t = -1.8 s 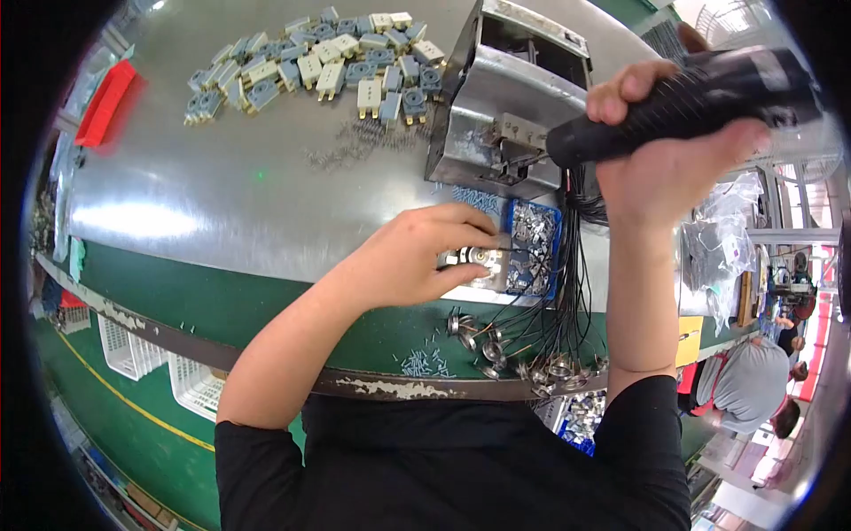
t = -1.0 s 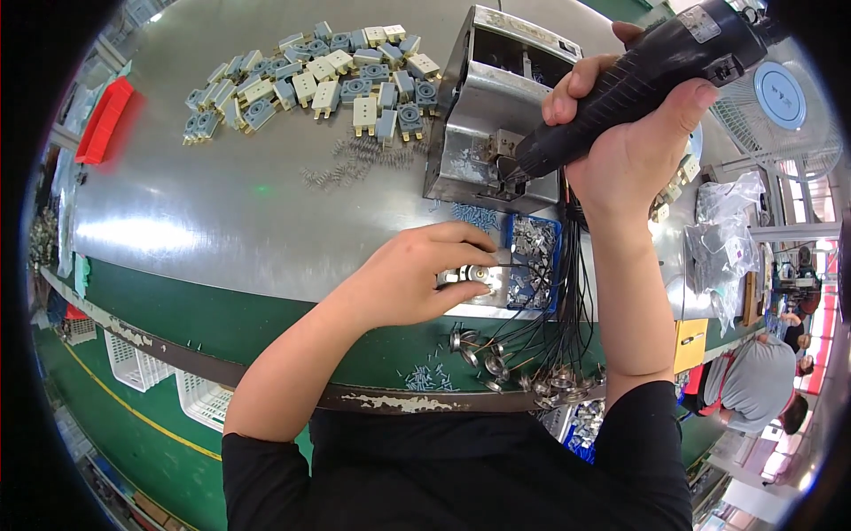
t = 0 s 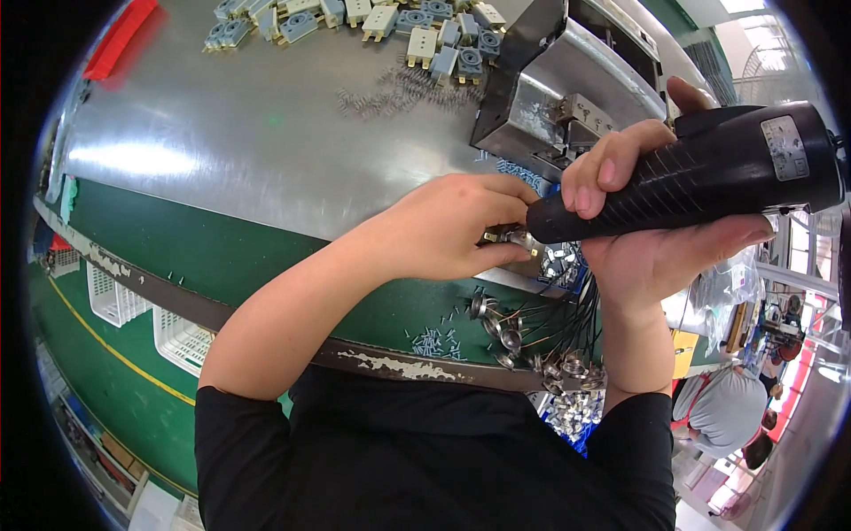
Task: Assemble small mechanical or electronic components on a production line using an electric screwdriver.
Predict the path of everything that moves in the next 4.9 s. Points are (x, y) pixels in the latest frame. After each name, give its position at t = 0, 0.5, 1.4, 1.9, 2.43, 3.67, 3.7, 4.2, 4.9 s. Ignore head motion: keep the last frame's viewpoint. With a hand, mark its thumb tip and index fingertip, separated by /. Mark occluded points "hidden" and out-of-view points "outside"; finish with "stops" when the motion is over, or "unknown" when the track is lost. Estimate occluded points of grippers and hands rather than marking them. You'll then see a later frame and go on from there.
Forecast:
black electric screwdriver: (691, 173) (681, 194) (666, 211) (712, 146) (693, 115) stops
thermostat assembly with metal capsule and black lead: (511, 238) (513, 236) (505, 233) (514, 256) (513, 258) (713, 194) (713, 194) hidden hidden
left hand: (518, 258)/(517, 230) (522, 255)/(520, 227) (518, 256)/(523, 228) (514, 267)/(534, 242) (509, 272)/(523, 244) unknown
right hand: (791, 251)/(651, 64) (779, 297)/(660, 69) (754, 306)/(637, 74) (770, 175)/(677, 64) (534, 298)/(540, 244) (697, 167)/(705, 175) (688, 181)/(688, 187) (599, 237)/(607, 242) (665, 257)/(646, 258)

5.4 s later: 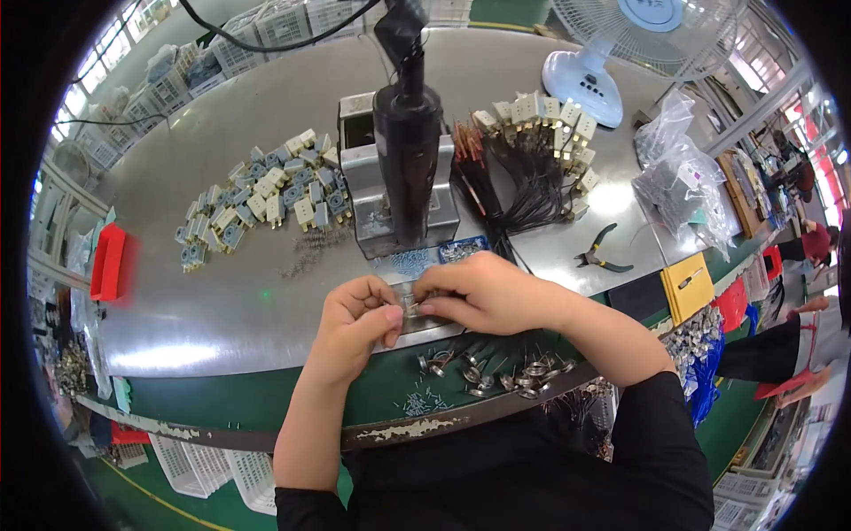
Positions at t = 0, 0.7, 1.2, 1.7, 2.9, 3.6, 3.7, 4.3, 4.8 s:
round metal capsule with black lead: (407, 308) (425, 305) (435, 318) (427, 331) (438, 282) (436, 316) (432, 314) (426, 296) (488, 288)
left hand: (404, 315)/(397, 304) (420, 304)/(441, 292) (429, 327)/(449, 295) (437, 365)/(419, 327) (419, 285)/(415, 272) (425, 315)/(443, 301) (434, 316)/(443, 300) (429, 301)/(437, 289) (300, 252)/(291, 232)
right hand: (430, 313)/(424, 302) (453, 299)/(446, 289) (456, 316)/(461, 304) (444, 325)/(449, 313) (468, 296)/(448, 273) (465, 303)/(444, 299) (467, 306)/(441, 297) (457, 295)/(430, 278) (503, 285)/(483, 267)

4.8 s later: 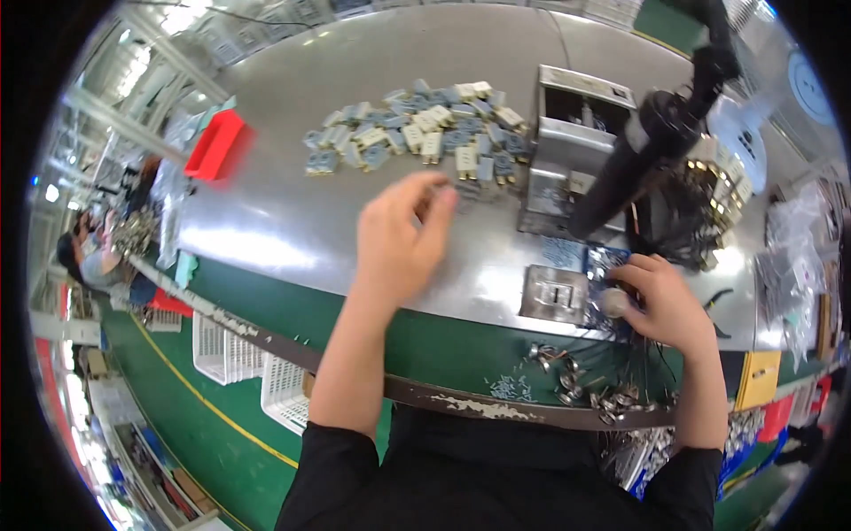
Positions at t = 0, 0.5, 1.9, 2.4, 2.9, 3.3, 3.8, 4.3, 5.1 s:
round metal capsule with black lead: (613, 303) (602, 291) (621, 266) (638, 279) (637, 281) (626, 298) (599, 299) (595, 298) (590, 298)
cream and grey switch housing: (431, 146) (423, 142) (464, 248) (565, 293) (550, 295) stops
left hand: (450, 200)/(444, 176) (431, 155)/(412, 146) (451, 232)/(472, 236) (571, 319)/(549, 276) (551, 312)/(556, 291) (489, 215)/(490, 201) (498, 218)/(501, 210) (504, 220)/(504, 211) (497, 223)/(504, 220)
right hand: (627, 305)/(616, 280) (624, 294)/(635, 283) (632, 268)/(628, 254) (640, 278)/(636, 259) (635, 279)/(631, 259) (634, 284)/(621, 261) (624, 306)/(619, 298) (620, 307)/(618, 297) (624, 319)/(619, 308)

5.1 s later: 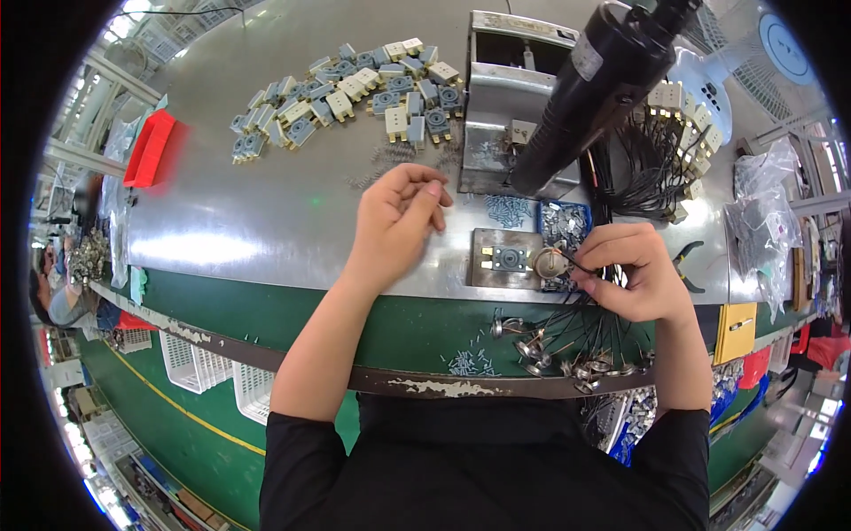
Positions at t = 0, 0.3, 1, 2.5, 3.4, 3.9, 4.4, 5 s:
round metal capsule with black lead: (551, 263) (556, 278) (562, 263) (514, 252) (514, 261) (511, 257) stops
left hand: (439, 187)/(448, 183) (468, 179)/(462, 146) (458, 149)/(458, 136) (518, 276)/(516, 235) (511, 280)/(523, 251) stops
right hand: (591, 285)/(584, 273) (591, 294)/(588, 287) (593, 283)/(589, 275) (551, 261)/(544, 251) (552, 251)/(544, 239) (556, 229)/(547, 215) (542, 249)/(540, 223) (567, 234)/(575, 211)

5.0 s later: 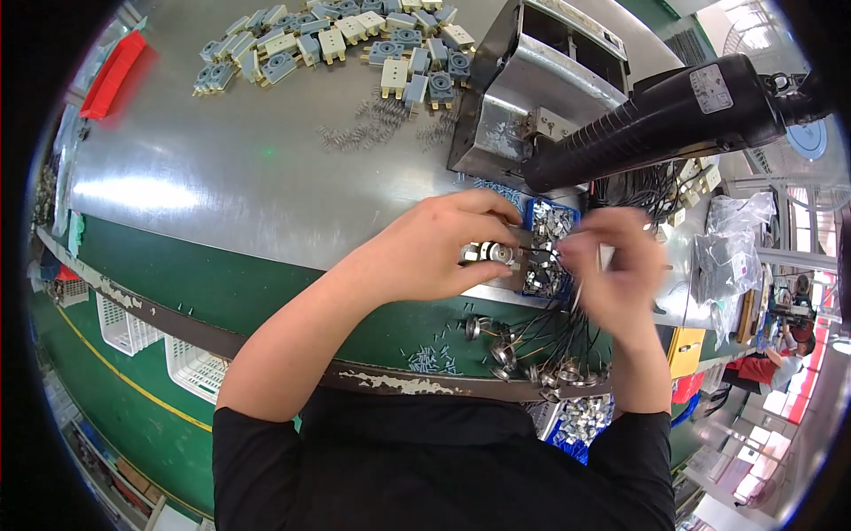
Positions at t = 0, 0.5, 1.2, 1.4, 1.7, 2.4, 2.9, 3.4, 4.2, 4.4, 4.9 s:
black electric screwdriver: (658, 122) (677, 123) (704, 108) (704, 109) (700, 108) (702, 110) (683, 198) (663, 230) (669, 241) (720, 153) (697, 91)
right hand: (569, 239)/(583, 217) (734, 179)/(625, 55) (788, 153)/(672, 28) (788, 160)/(674, 29) (786, 160)/(673, 31) (784, 176)/(669, 33) (777, 289)/(673, 77) (744, 321)/(658, 114) (749, 344)/(674, 118) (806, 261)/(696, 116) (782, 125)/(681, 24)

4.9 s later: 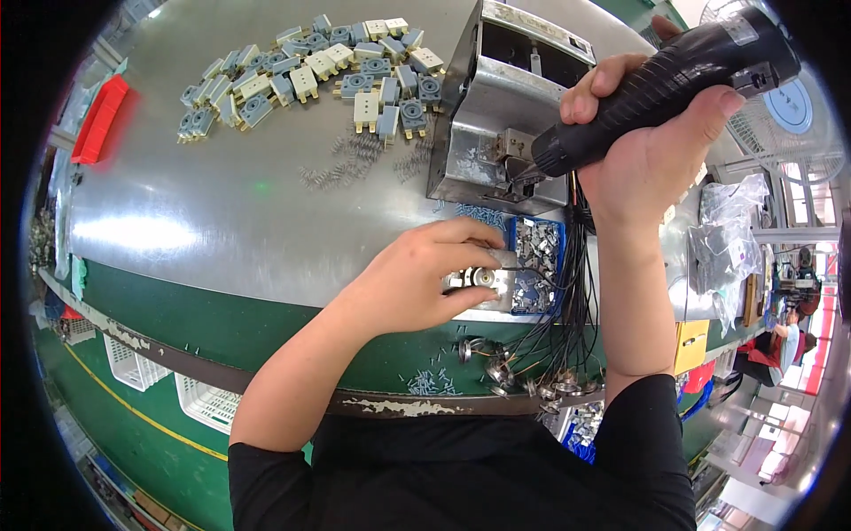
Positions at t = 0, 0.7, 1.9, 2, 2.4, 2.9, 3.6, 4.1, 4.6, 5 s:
black electric screwdriver: (665, 90) (641, 93) (667, 104) (668, 104) (665, 183) (642, 201) (628, 237) (677, 193) (603, 135) (561, 106)
round metal capsule with black lead: (483, 276) (483, 276) (485, 276) (486, 277) (485, 272) (483, 275) (482, 272) (490, 279) (491, 300) (492, 288)
cream and grey switch housing: (472, 279) (472, 279) (475, 278) (475, 278) (475, 275) (476, 279) (475, 275) (480, 283) (479, 303) (477, 291)
left hand: (482, 296)/(494, 267) (484, 297)/(497, 265) (484, 298)/(496, 266) (485, 299)/(497, 266) (492, 293)/(494, 262) (496, 293)/(492, 265) (494, 293)/(488, 263) (497, 301)/(499, 268) (491, 317)/(498, 296) (488, 305)/(487, 276)
right hand: (757, 116)/(643, 20) (732, 104)/(602, 70) (754, 144)/(631, 39) (756, 154)/(634, 38) (789, 266)/(619, 50) (726, 316)/(581, 82) (687, 359)/(565, 163) (776, 354)/(665, 55) (618, 194)/(572, 102) (508, 325)/(506, 275)

